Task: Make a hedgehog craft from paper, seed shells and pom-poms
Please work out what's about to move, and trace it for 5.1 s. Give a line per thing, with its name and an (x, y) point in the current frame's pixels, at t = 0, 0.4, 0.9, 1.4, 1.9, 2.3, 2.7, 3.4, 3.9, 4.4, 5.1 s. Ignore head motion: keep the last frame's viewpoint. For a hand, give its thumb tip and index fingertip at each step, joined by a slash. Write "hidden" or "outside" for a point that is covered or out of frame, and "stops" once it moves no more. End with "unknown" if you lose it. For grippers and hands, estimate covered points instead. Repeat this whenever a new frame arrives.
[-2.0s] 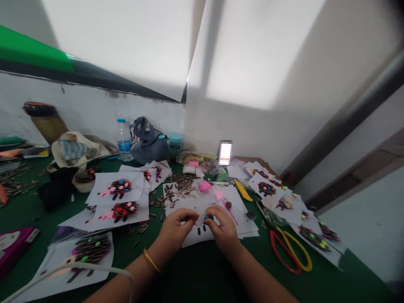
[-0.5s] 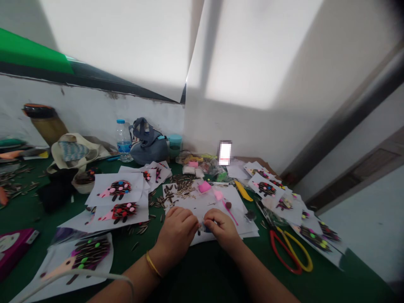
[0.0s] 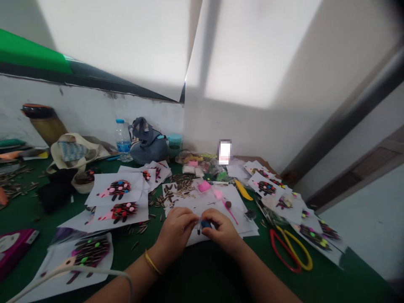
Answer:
blue clay in plastic wrap: (205, 224) (206, 224) (210, 220) (210, 217) (220, 204) (222, 205) (220, 205) (217, 206) stops
paper sheet with hedgehog outline: (197, 234) (197, 234) (197, 234) (197, 234) (197, 234) (197, 234) (197, 234) (197, 234) (197, 234) (197, 234) (204, 228)
left hand: (195, 220)/(199, 219) (197, 222)/(193, 226) (197, 218)/(200, 220) (194, 213)/(191, 220) (191, 212)/(190, 215) (189, 215)/(189, 219) (187, 228)/(185, 231) (182, 227)/(189, 218) (183, 228)/(189, 219) (182, 233)/(190, 224) (176, 237)/(190, 224)
right hand: (201, 229)/(201, 223) (200, 229)/(200, 220) (207, 222)/(207, 222) (207, 220)/(208, 219) (218, 206)/(220, 205) (220, 207)/(220, 205) (219, 207)/(219, 205) (218, 208)/(218, 206) stops

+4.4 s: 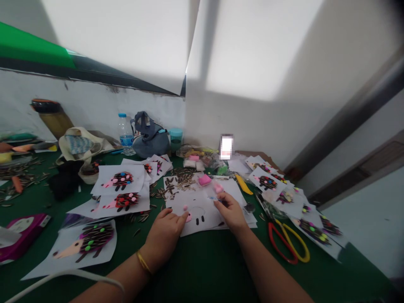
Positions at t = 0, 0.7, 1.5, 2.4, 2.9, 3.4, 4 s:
blue clay in plastic wrap: (215, 198) (216, 199) (234, 194) (233, 191) stops
light pink clay in plastic wrap: (218, 188) (218, 188) (218, 188) (218, 188) (218, 188) (216, 185) (201, 201)
left hand: (181, 223)/(189, 215) (175, 226)/(189, 214) (180, 227)/(187, 208) (188, 202)/(188, 201) (193, 200)/(193, 197) (191, 198)/(192, 196) (193, 199)/(195, 198)
right hand: (215, 201)/(215, 200) (214, 201)/(215, 200) (231, 194)/(230, 189) (231, 192)/(229, 187) (235, 191)/(232, 183) (216, 188)/(215, 182) (199, 205)/(198, 194)

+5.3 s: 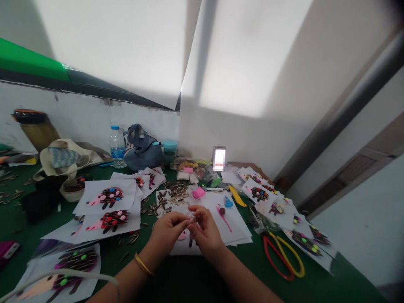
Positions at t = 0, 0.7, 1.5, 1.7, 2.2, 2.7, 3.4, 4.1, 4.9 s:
blue clay in plastic wrap: (228, 202) (228, 202) (198, 214) (192, 218) (183, 206) (187, 220) (197, 202) (218, 200) (218, 200)
light pink clay in plastic wrap: (193, 218) (203, 204) (204, 206) stops
brown clay piece: (222, 211) (222, 211) (222, 211) (222, 211) (223, 211) (197, 219) (179, 214) (189, 218) (190, 220)
left hand: (191, 220)/(191, 225) (182, 215)/(184, 208) (184, 214)/(187, 208) (188, 218)/(190, 218) (175, 212)/(179, 207) (192, 224)/(194, 212) (182, 210)/(183, 208) (189, 220)/(191, 216) (185, 216)/(190, 213)
right hand: (191, 225)/(193, 218) (204, 206)/(199, 200) (206, 216)/(199, 210) (198, 223)/(191, 217) (224, 211)/(223, 212) (197, 220)/(194, 216) (206, 208)/(206, 210) (189, 222)/(186, 219) (190, 225)/(186, 220)

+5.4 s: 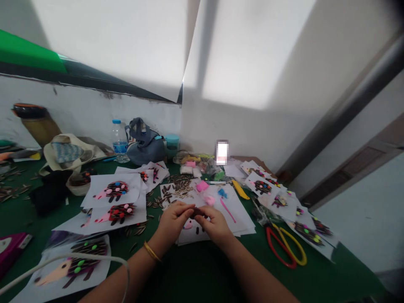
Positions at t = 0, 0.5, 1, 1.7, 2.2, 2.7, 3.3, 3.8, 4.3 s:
left hand: (192, 210)/(195, 205) (195, 214)/(197, 205) (194, 214)/(197, 209) (195, 215)/(199, 207) (195, 214)/(199, 210) (194, 214)/(197, 216) (194, 214)/(197, 209) (194, 215)/(197, 214) (192, 211)/(195, 211)
right hand: (195, 216)/(192, 212) (196, 214)/(193, 214) (197, 217)/(195, 220) (195, 217)/(192, 218) (196, 218)/(194, 222) (193, 219)/(193, 222) (194, 218)/(194, 222) (195, 219)/(195, 223) (196, 216)/(195, 215)

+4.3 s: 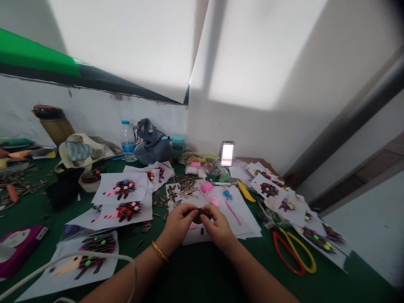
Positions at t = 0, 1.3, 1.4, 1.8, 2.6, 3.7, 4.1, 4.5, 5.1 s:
left hand: (198, 211)/(200, 211) (195, 207)/(194, 211) (196, 209)/(195, 213) (200, 215)/(203, 217) (198, 213)/(200, 215) (200, 215)/(201, 220) (199, 213)/(201, 216) (200, 212)/(200, 217) (201, 214)/(199, 213)
right hand: (202, 216)/(200, 215) (218, 200)/(215, 196) (208, 210)/(204, 206) (199, 220)/(197, 223) (198, 221)/(197, 225) (198, 222)/(196, 226) (199, 221)/(197, 223) (201, 221)/(199, 224) (201, 217)/(198, 220)

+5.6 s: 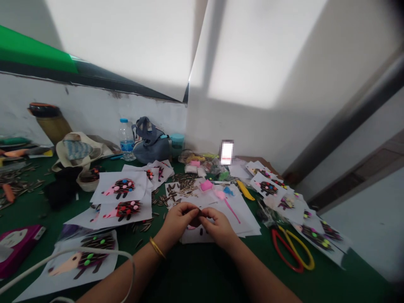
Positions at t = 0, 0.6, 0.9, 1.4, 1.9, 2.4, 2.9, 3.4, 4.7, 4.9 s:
red and yellow scissors: (283, 237) (283, 237) (283, 237) (279, 235) (279, 234) (278, 237) (236, 253) (235, 253) (257, 210) (257, 210)
left hand: (201, 212)/(199, 211) (201, 213)/(198, 213) (201, 213)/(198, 213) (201, 210)/(197, 209) (204, 214)/(202, 211) (205, 216)/(202, 214) (204, 216)/(202, 215) (208, 221)/(205, 217) (202, 213)/(198, 213) (202, 215)/(198, 213)
right hand: (199, 218)/(197, 218) (254, 214)/(255, 201) (259, 208)/(255, 207) (286, 233)/(287, 225) (282, 241)/(283, 228) (276, 244)/(270, 222) (232, 279)/(228, 232) (232, 275)/(226, 237) (253, 225)/(251, 217) (208, 229)/(209, 214)

